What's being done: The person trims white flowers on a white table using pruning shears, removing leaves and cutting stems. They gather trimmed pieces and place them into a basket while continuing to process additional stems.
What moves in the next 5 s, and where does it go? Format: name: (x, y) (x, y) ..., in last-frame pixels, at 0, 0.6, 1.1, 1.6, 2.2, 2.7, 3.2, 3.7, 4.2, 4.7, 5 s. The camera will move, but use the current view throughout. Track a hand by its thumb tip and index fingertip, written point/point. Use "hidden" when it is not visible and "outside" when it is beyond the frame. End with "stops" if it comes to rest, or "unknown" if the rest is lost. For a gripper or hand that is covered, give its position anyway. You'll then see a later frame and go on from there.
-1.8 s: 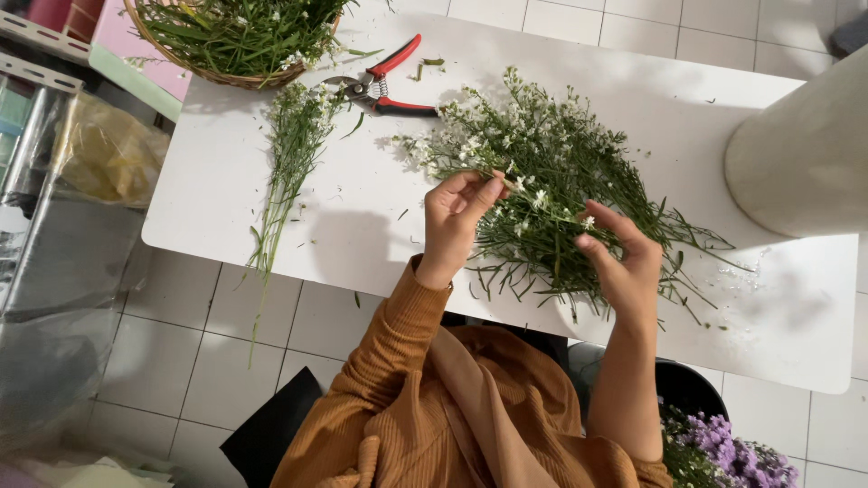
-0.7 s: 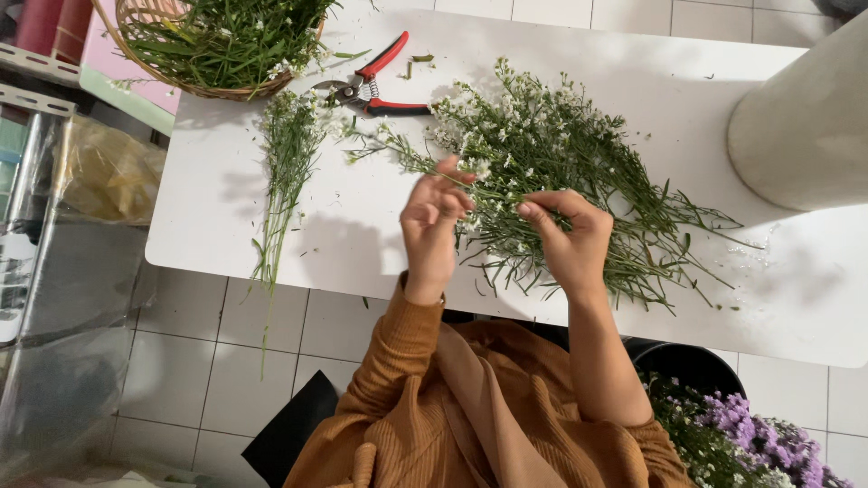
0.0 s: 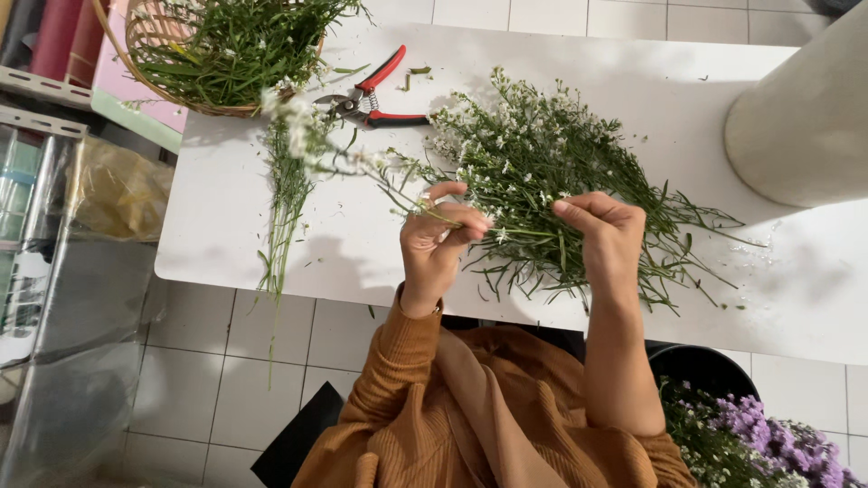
long white flower stem: (454, 221) (473, 203) (479, 217) (477, 207) (483, 228) (474, 208) (495, 217) (478, 193) (492, 216) (482, 227) (403, 226)
left hand: (486, 230)/(489, 228) (471, 201)/(465, 198) (485, 210)/(479, 208) (464, 208)/(455, 210) (479, 219)/(470, 224) (449, 206)/(436, 213) (487, 221)/(476, 221) (432, 206)/(421, 207) (482, 213)/(478, 200) (497, 222)/(496, 216) (416, 223)/(412, 209)
right hand: (552, 206)/(553, 207) (547, 212)/(550, 208) (537, 196)/(535, 202) (527, 208)/(524, 208) (542, 215)/(536, 243) (612, 187)/(611, 184) (502, 217)/(495, 221) (614, 206)/(671, 180) (532, 209)/(527, 204) (539, 225)/(531, 237) (629, 222)/(615, 225)

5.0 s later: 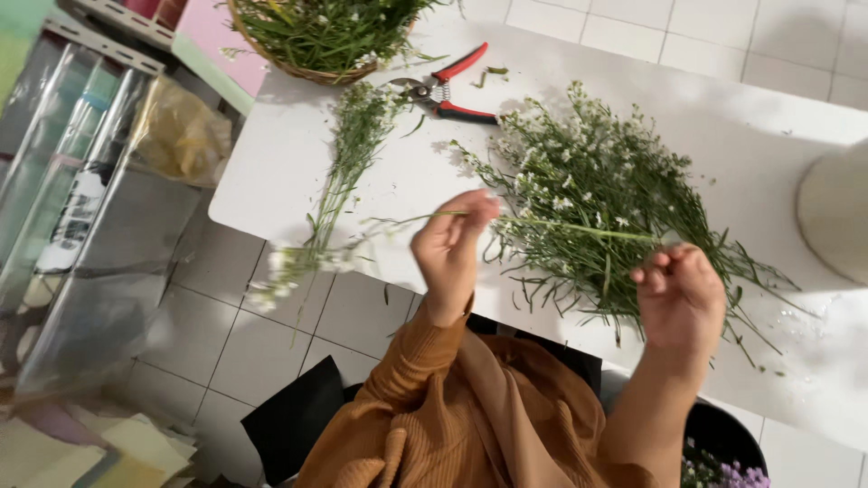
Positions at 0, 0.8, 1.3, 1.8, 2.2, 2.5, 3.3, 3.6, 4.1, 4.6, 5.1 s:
long white flower stem: (468, 213) (329, 200) hidden hidden hidden hidden hidden hidden hidden hidden hidden
white flower stem: hidden hidden hidden (704, 220) (704, 196) (671, 212) (730, 207) (639, 210) (795, 223) (808, 245) (747, 247)
left hand: (482, 212)/(481, 198) (317, 215)/(326, 191) (447, 228)/(431, 202) (552, 278)/(552, 257) (574, 269)/(573, 255) (630, 264)/(629, 234) (585, 232)/(569, 209) (655, 232)/(644, 233) (620, 230)/(617, 221) (624, 230)/(581, 241) (665, 270)/(662, 259)
right hand: (688, 258)/(673, 259) (714, 309)/(704, 309) (681, 279)/(687, 261) (696, 234)/(714, 207) (702, 235)/(719, 222) (687, 248)/(700, 216) (732, 249)/(743, 229) (666, 237)/(670, 223) (779, 226)/(774, 220) (800, 244)/(797, 245) (755, 239)/(752, 236)

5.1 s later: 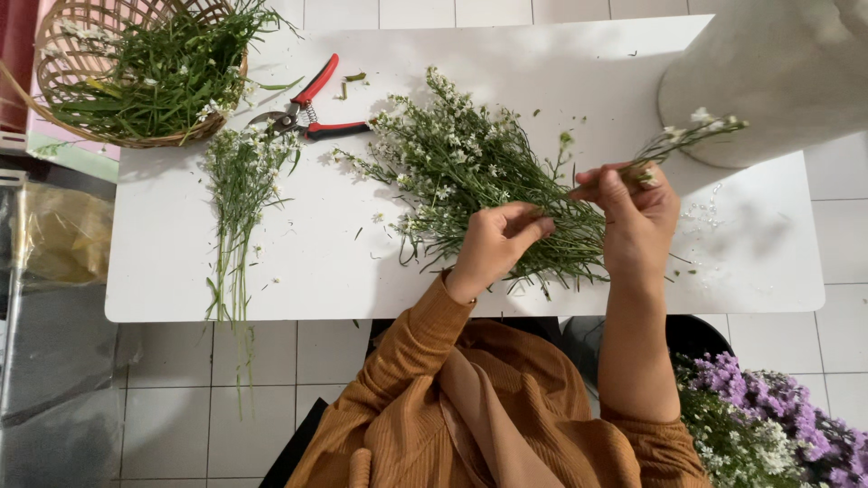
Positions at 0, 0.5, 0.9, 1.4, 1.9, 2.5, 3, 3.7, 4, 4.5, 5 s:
white flower stem: (610, 179) (548, 200) (500, 188) (478, 203) (438, 195) (432, 192) (454, 204) (209, 251) (213, 210) hidden hidden
left hand: (553, 223)/(549, 213) (544, 214)/(539, 206) (508, 195)/(507, 190) (485, 207)/(483, 198) (423, 192)/(429, 198) (415, 187)/(422, 192) (448, 200)/(446, 199) (224, 245)/(241, 235) (227, 196)/(223, 220) (254, 189)/(226, 174) (417, 239)/(411, 228)
right hand: (613, 171)/(611, 168) (547, 200)/(552, 196) (524, 211)/(533, 159) (490, 204)/(500, 206) (498, 222)/(509, 171) (508, 193)/(511, 173) (511, 195)/(500, 212) (592, 197)/(578, 206) (594, 215)/(580, 220) (535, 236)/(540, 215) (563, 180)/(561, 167)

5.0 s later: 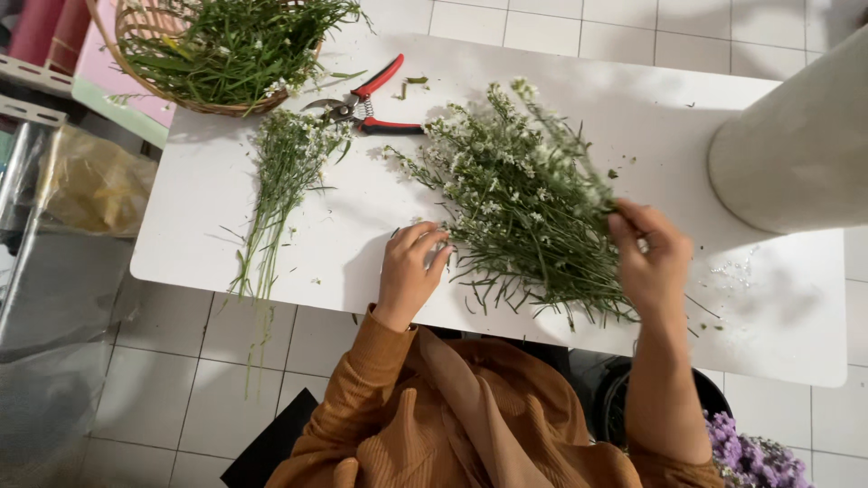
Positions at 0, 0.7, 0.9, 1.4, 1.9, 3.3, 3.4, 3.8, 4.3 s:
leafy stem with small buds: (583, 176) (617, 183) stops
thin leafy sprig: hidden hidden (505, 184) (699, 128) (650, 185) hidden hidden hidden hidden
white flower stem: hidden hidden hidden hidden (563, 216) (487, 226) (487, 228) (460, 198) (425, 204)
left hand: (450, 249)/(446, 236) (449, 252)/(446, 240) (449, 251)/(445, 240) (449, 250)/(450, 239) (449, 250)/(446, 240) (501, 221)/(501, 218) (489, 220)/(489, 216) (474, 208)/(459, 168) (445, 204)/(456, 209)
right hand: (608, 216)/(609, 203) (544, 200)/(540, 178) (498, 193)/(488, 183) (699, 123)/(692, 120) (575, 229)/(575, 211) (546, 234)/(553, 241) (554, 238)/(561, 244) (574, 237)/(575, 238) (564, 246)/(562, 249)

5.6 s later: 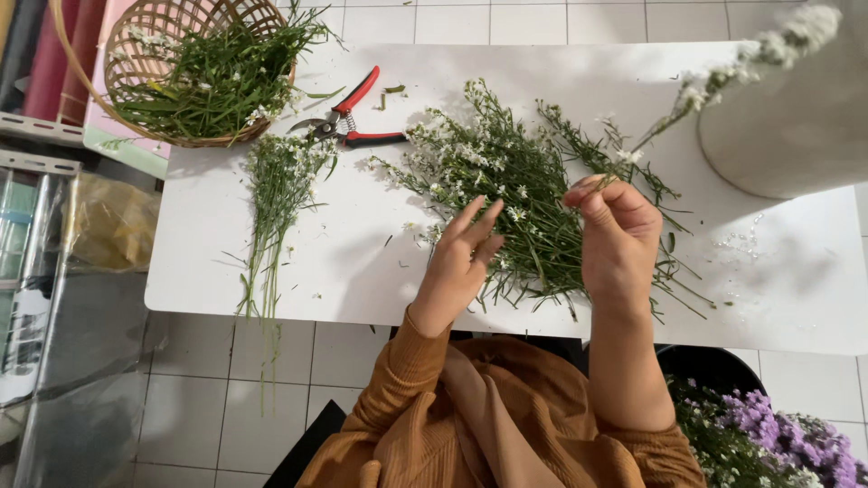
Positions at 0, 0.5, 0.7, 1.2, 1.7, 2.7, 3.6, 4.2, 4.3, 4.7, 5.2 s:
white flower stem: (665, 125) (351, 178) (262, 218) hidden hidden hidden hidden hidden hidden hidden hidden
branching white flower stem: hidden hidden hidden (543, 196) (511, 224) (516, 202) (496, 195) (405, 172) (404, 175) (424, 177) (432, 178)
left hand: (506, 240)/(503, 209) (295, 258)/(299, 252) (245, 288)/(250, 274) (293, 276)/(268, 267) (530, 230)/(517, 205) (527, 209)/(501, 184) (513, 195)/(522, 177) (397, 160)/(408, 150) (383, 161)/(395, 149) (427, 168)/(439, 159) (438, 171)/(448, 162)
right hand: (586, 197)/(574, 203) (539, 217)/(545, 184) (563, 212)/(566, 186) (567, 210)/(569, 199) (556, 234)/(557, 217) (556, 229)/(558, 215) (535, 220)/(529, 228) (549, 241)/(547, 245) (561, 239)/(558, 243) (506, 242)/(512, 184) (517, 229)/(509, 229)

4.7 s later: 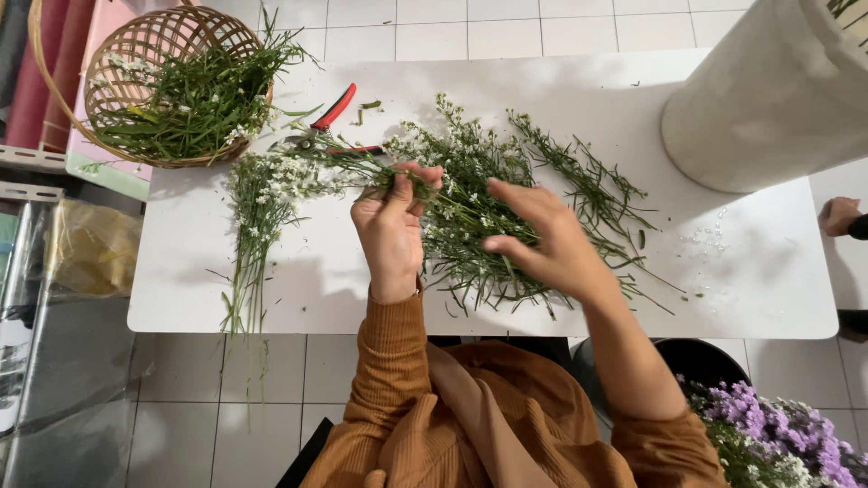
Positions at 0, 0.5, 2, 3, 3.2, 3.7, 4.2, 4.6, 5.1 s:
branching white flower stem: (400, 183) (407, 184) (239, 257) hidden hidden hidden hidden hidden hidden
branching white flower stem: hidden hidden hidden (520, 202) (518, 207) (529, 178) (586, 160) (533, 174) (535, 200)
left hand: (402, 174)/(413, 165) (413, 177)/(423, 169) (242, 272)/(226, 259) (483, 282)/(489, 255) (479, 266)/(511, 241) (482, 267)/(513, 245) (477, 272)/(513, 246) (506, 253)/(519, 220) (524, 214)/(504, 195)
right hand: (482, 243)/(485, 187) (492, 230)/(485, 230) (576, 233)/(567, 223) (541, 224)/(539, 201) (535, 232)/(528, 218) (560, 210)/(559, 190) (607, 198)/(610, 184) (556, 226)/(563, 214) (537, 233)/(540, 225)

